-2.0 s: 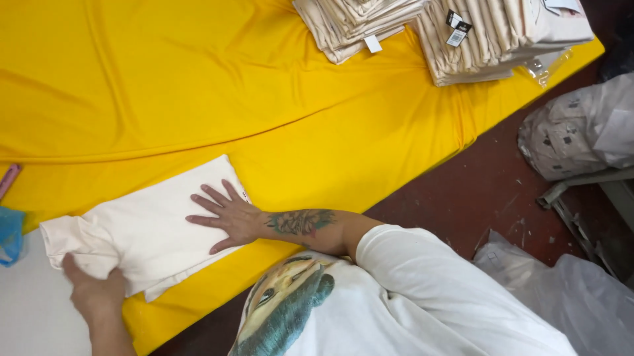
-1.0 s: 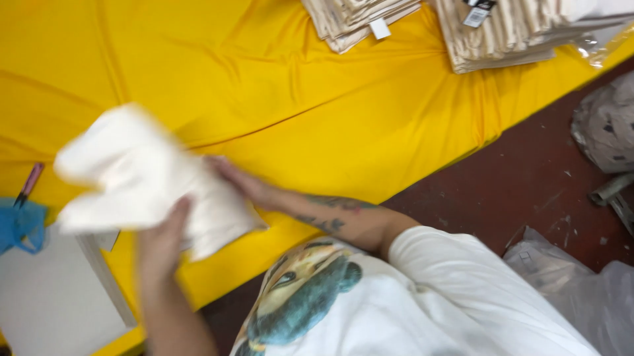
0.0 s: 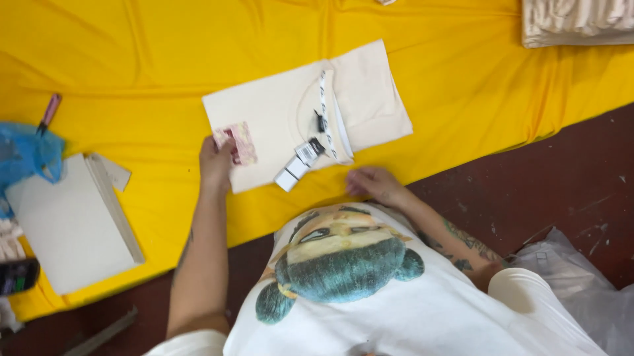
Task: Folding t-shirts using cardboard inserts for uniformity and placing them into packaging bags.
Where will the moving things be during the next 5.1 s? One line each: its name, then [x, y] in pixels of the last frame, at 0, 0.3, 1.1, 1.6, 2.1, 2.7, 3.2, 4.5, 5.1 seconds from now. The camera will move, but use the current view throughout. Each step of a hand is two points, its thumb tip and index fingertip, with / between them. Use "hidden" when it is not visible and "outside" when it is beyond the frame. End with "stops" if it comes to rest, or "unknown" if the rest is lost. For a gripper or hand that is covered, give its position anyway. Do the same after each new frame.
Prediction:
cream FUBU t-shirt: [307, 115] [305, 110] [307, 104] [310, 103] [317, 106] [320, 111] [319, 104] [309, 106] [318, 107]
left hand: [231, 139]/[226, 136] [226, 143]/[207, 136] [333, 118]/[346, 117] [345, 120]/[347, 125] [326, 68]/[313, 50] [317, 55]/[313, 51] [341, 45]/[329, 43] [345, 142]/[344, 145] [317, 72]/[313, 52]
right hand: [349, 172]/[346, 178] [341, 168]/[345, 151] [340, 159]/[345, 153] [342, 150]/[343, 141] [344, 146]/[349, 141] [331, 109]/[333, 100] [337, 78]/[327, 80] [343, 162]/[345, 156] [345, 144]/[351, 137]

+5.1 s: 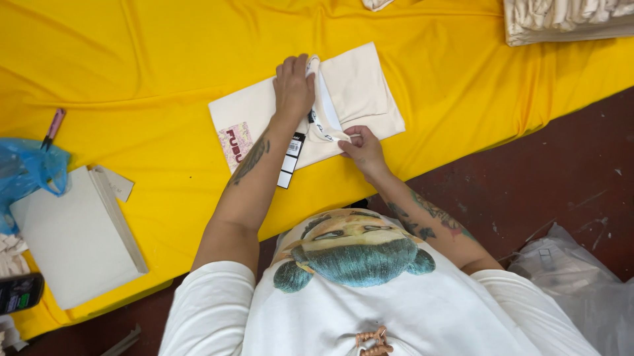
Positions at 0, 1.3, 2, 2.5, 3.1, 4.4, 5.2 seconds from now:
cream FUBU t-shirt: [313, 107] [302, 111] [265, 116] [328, 92] [351, 83] [280, 138] [285, 158]
left hand: [311, 75]/[305, 55] [287, 86]/[277, 71] [287, 150]/[295, 129] [353, 32]/outside [386, 95]/[363, 64] [177, 200]/[167, 184] [181, 227]/[166, 235]
right hand: [340, 141]/[345, 134] [368, 93]/[378, 88] [313, 133]/[308, 49] [395, 71]/[384, 54] [423, 58]/[429, 41] [423, 104]/[426, 100] [435, 132]/[434, 138]

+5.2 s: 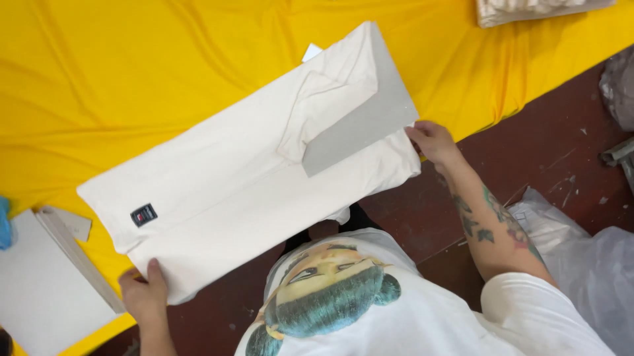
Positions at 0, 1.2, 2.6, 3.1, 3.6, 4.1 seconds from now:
cream FUBU t-shirt: [253, 173] [267, 163] [269, 179] [266, 173] [267, 174] [260, 173]
grey cardboard insert: [371, 117] [369, 120] [337, 165] [349, 152] stops
left hand: [151, 261]/[137, 271] [353, 39]/[351, 33] [376, 136]/[379, 133] [331, 151]/[319, 117] [327, 125]/[316, 106] [289, 149]/[283, 136]
right hand: [409, 129]/[408, 133] [394, 102]/[407, 74] [373, 108]/[384, 83] [364, 106]/[356, 98] [362, 104]/[377, 111] [365, 106]/[368, 103]

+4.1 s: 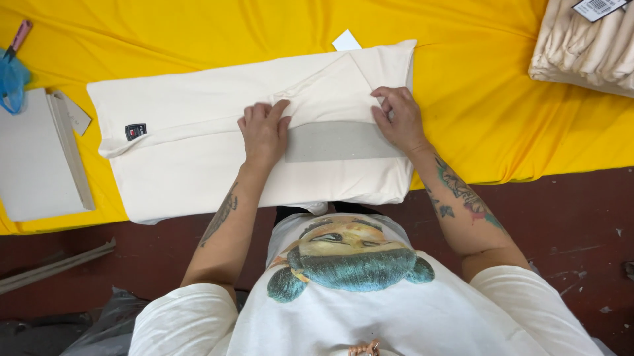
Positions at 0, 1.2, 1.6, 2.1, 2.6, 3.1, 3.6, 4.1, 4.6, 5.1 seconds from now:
cream FUBU t-shirt: [248, 129] [247, 138] [251, 152] [254, 115] [249, 111] [245, 107] [237, 112] [245, 103] [239, 118] [241, 110]
left hand: [287, 119]/[286, 104] [331, 197]/[328, 184] [335, 222]/[339, 212] [312, 90]/[340, 80] [375, 128]/[386, 109] [377, 127]/[389, 83] [346, 63]/[334, 32] [363, 91]/[360, 98] [356, 110]/[366, 101] [147, 206]/[151, 188]
right hand: [374, 105]/[378, 103] [374, 147]/[356, 109] [371, 122]/[359, 107] [381, 123]/[385, 113] [390, 118]/[400, 104] [416, 147]/[425, 147] [377, 90]/[386, 69] [386, 81]/[388, 76] [368, 83]/[382, 68] [375, 76]/[382, 73]

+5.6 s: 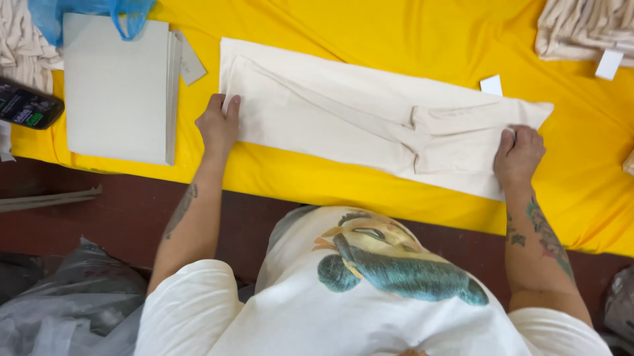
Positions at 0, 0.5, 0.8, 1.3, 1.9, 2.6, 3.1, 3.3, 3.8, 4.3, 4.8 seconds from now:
cream FUBU t-shirt: [376, 119] [373, 116] [372, 118] [370, 117] [372, 116] [374, 115] [375, 116] [376, 118] [369, 111] [368, 117] [390, 114]
left hand: [235, 97]/[226, 100] [275, 116]/[285, 104] [306, 78]/[309, 77] [220, 123]/[219, 127] [364, 130]/[379, 107] [370, 126]/[377, 111] [256, 95]/[260, 75] [241, 69]/[226, 69] [208, 123]/[201, 129] [247, 100]/[225, 91] [291, 61]/[294, 36]

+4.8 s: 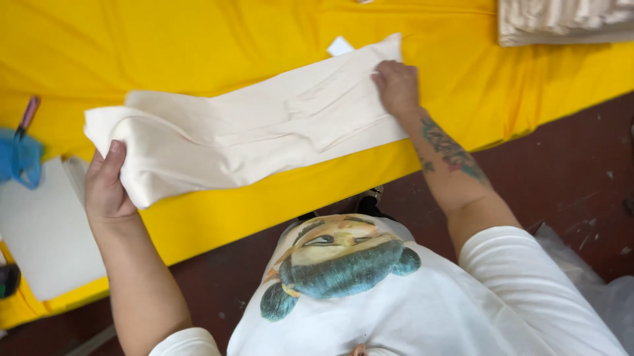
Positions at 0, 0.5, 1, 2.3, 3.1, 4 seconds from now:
cream FUBU t-shirt: [258, 129] [394, 88] [393, 86] [378, 86] [385, 85] [328, 103]
left hand: [117, 144]/[121, 121] [369, 74]/[369, 59] [374, 114]/[362, 84] [366, 114]/[355, 83] [324, 91]/[319, 95] [273, 162]/[252, 156]
right hand: [373, 75]/[376, 73] [410, 52]/[409, 51] [523, 27]/[467, 52] [458, 34]/[467, 23] [390, 83]/[402, 76] [410, 72]/[425, 76]

